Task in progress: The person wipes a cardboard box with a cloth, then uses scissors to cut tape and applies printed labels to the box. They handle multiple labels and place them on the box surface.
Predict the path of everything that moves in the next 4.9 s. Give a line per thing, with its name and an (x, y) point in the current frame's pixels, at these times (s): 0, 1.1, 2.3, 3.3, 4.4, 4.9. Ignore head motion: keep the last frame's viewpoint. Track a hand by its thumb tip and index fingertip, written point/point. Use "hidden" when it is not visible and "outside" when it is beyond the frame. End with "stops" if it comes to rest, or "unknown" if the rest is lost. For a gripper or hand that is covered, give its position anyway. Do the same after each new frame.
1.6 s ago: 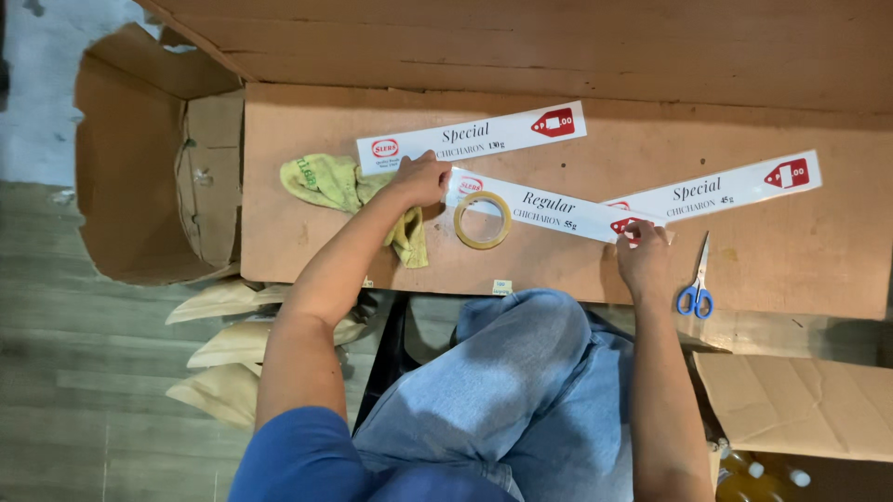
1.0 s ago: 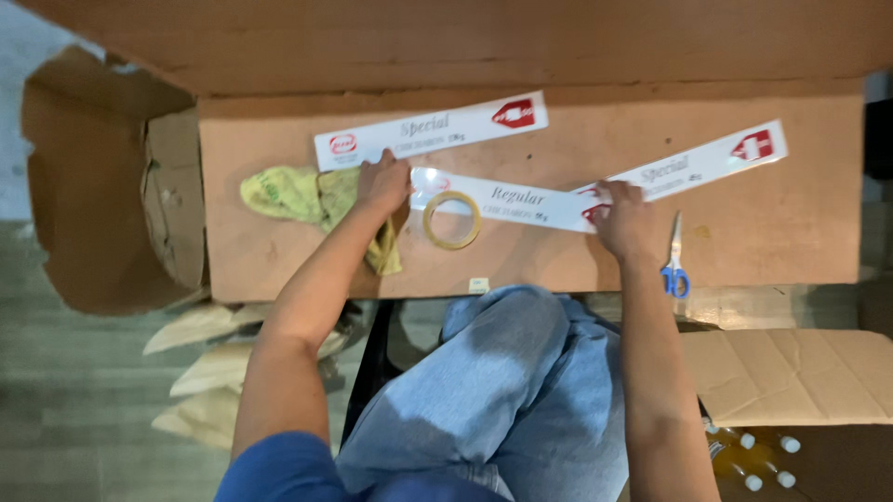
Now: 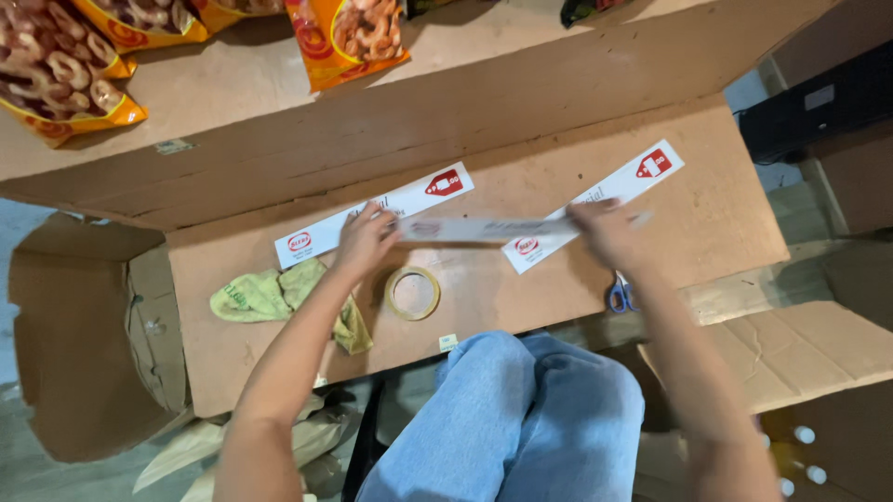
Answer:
white Regular chicharon label: (505, 229) outside (767, 1) outside (763, 5) (756, 7)
left hand: (411, 236)/(406, 223) (570, 64)/(564, 44) (596, 63)/(588, 49) (608, 59)/(606, 46) (607, 59)/(603, 50) (611, 53)/(605, 41)
right hand: (571, 212)/(569, 218) outside outside outside outside outside

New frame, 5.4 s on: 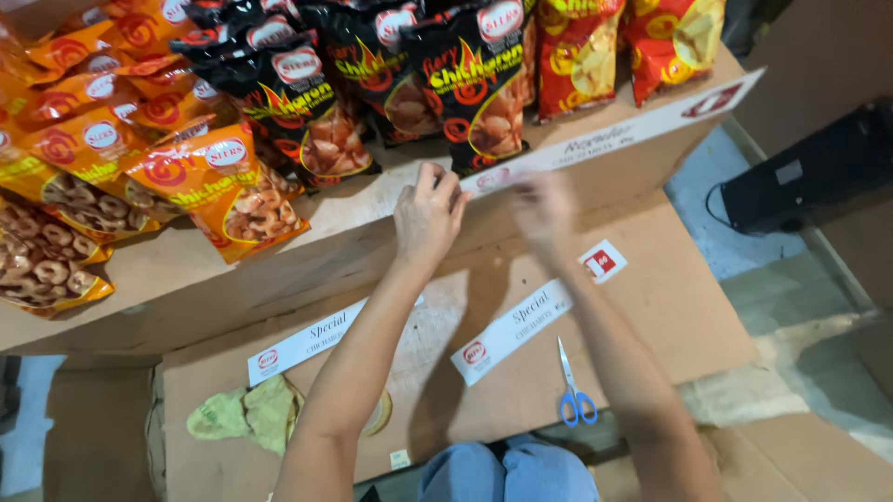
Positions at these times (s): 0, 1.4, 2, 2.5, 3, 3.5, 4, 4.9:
left hand: (475, 195)/(459, 194) (463, 203)/(429, 181) (459, 202)/(430, 188) (481, 191)/(454, 179) (491, 188)/(450, 178) (483, 187)/(456, 186) (485, 197)/(469, 198) (474, 194)/(460, 192)
right hand: (549, 178)/(547, 162) (481, 214)/(476, 188) (474, 216)/(474, 186) (481, 224)/(507, 164) (478, 223)/(507, 159) (471, 283)/(477, 236) (467, 373)/(462, 361) (475, 370)/(466, 360)

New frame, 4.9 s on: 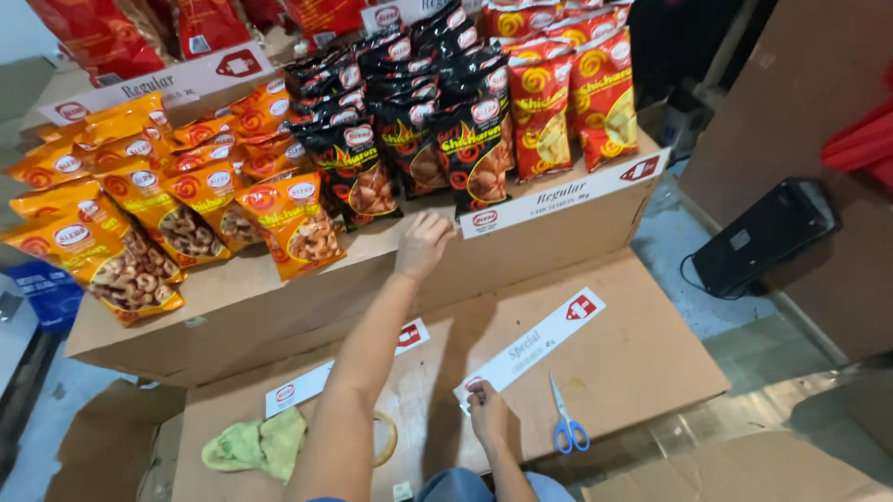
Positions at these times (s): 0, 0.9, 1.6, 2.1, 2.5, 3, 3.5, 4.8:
roll of clear tape: (382, 438) (382, 438) (382, 438) (382, 438) (382, 438) (370, 427) (391, 417) (329, 477)
yellow-green cloth: (260, 445) (260, 445) (260, 445) (248, 450) (282, 476) (294, 476) stops
left hand: (467, 228)/(457, 226) (520, 242)/(533, 211) (416, 422)/(416, 423) (316, 462)/(290, 431) (319, 454)/(320, 437) (340, 428)/(344, 416) (296, 390)/(261, 381) outside
right hand: (471, 393)/(463, 384) (523, 211)/(558, 169) (461, 384)/(466, 392) (401, 426)/(395, 411) (389, 430)/(383, 424) (363, 427)/(373, 399) (385, 419)/(394, 394) outside/(310, 488)

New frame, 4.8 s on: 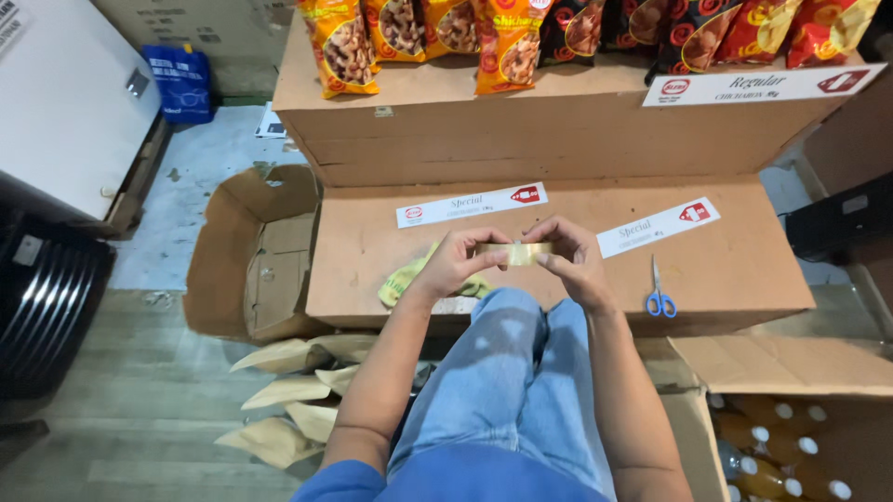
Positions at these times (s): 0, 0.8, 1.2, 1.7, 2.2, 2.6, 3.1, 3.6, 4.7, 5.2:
roll of clear tape: (518, 254) (494, 325) (484, 332) (501, 340) (499, 324) (496, 336) (502, 353) (500, 357) (498, 364) (501, 377)
left hand: (510, 264)/(515, 258) (484, 355)/(479, 353) (487, 374)/(474, 366) (512, 379)/(495, 371) (504, 360)/(491, 354) (502, 384)/(493, 375) (503, 399)/(518, 396) (503, 394)/(520, 386) (495, 395)/(516, 390) (482, 403)/(515, 401)
right hand: (539, 264)/(530, 243) (522, 357)/(507, 329) (511, 367)/(498, 337) (535, 384)/(523, 352) (537, 367)/(523, 335) (518, 367)/(505, 346) (536, 343)/(521, 366) (531, 344)/(522, 364) (525, 353)/(516, 372) (533, 367)/(522, 386)

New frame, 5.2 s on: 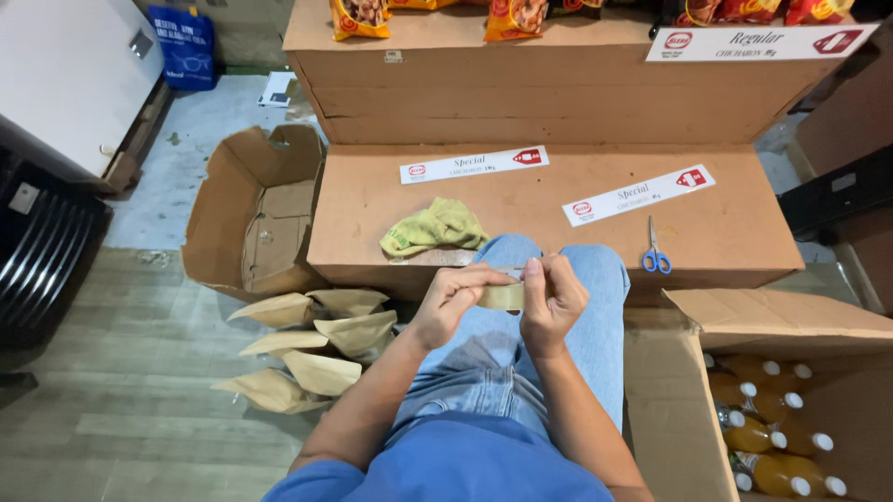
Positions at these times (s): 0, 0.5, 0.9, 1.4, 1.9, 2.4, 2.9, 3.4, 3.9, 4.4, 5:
roll of clear tape: (502, 296) (501, 297) (501, 291) (498, 289) (501, 276) (457, 241) (455, 230) (458, 218) (458, 236) (461, 247) (515, 211)
left hand: (487, 294)/(519, 292) (490, 297)/(516, 292) (510, 309)/(524, 292) (501, 311)/(521, 290) (500, 303)/(514, 276) (486, 274)/(472, 244) (490, 264)/(477, 237) (487, 252)/(475, 222) (486, 273)/(478, 241) (490, 274)/(481, 245) (534, 210)/(531, 195)
right hand: (536, 265)/(525, 287) (533, 265)/(522, 286) (533, 261)/(521, 281) (528, 258)/(518, 278) (540, 241)/(523, 251) (490, 258)/(488, 252) (498, 248)/(498, 245) (500, 235)/(506, 225) (496, 251)/(497, 255) (492, 253)/(494, 250) (554, 195)/(552, 196)

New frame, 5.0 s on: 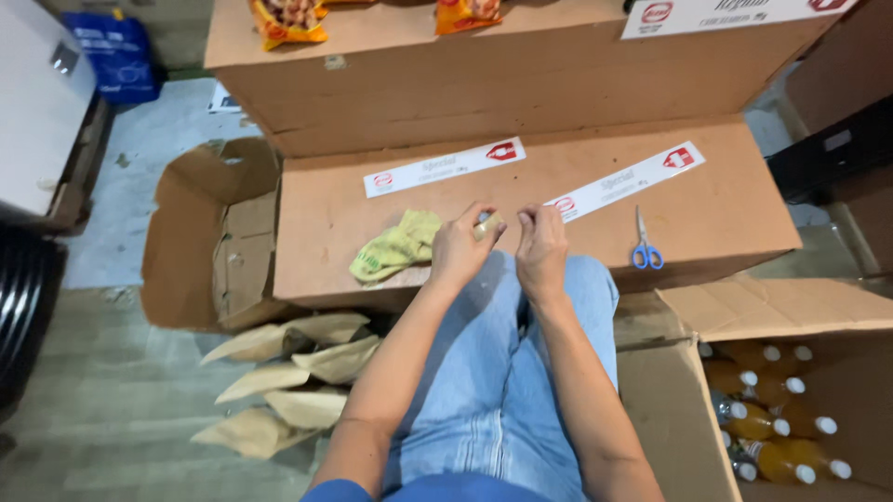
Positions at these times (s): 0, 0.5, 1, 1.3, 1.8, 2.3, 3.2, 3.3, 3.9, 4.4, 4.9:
roll of clear tape: (487, 227) (506, 232) (509, 235) (511, 235) (511, 238) (512, 241) (483, 241) stops
blue-handled scissors: (643, 245) (643, 245) (643, 245) (643, 245) (636, 250) (563, 226) (513, 210) stops
left hand: (506, 235)/(500, 216) (525, 219)/(515, 216) (536, 212)/(534, 206) (528, 196)/(529, 191) (522, 197)/(521, 194) (533, 194)/(534, 192) (365, 166)/(361, 172) (360, 165)/(357, 173) (357, 175)/(352, 179) (362, 176)/(338, 181) (409, 178)/(390, 179)
right hand: (525, 218)/(524, 217) (521, 197)/(524, 200) (514, 195)/(519, 199) (629, 210)/(632, 216) (631, 260)/(638, 245) (571, 244)/(563, 224) (513, 221)/(511, 204) stops

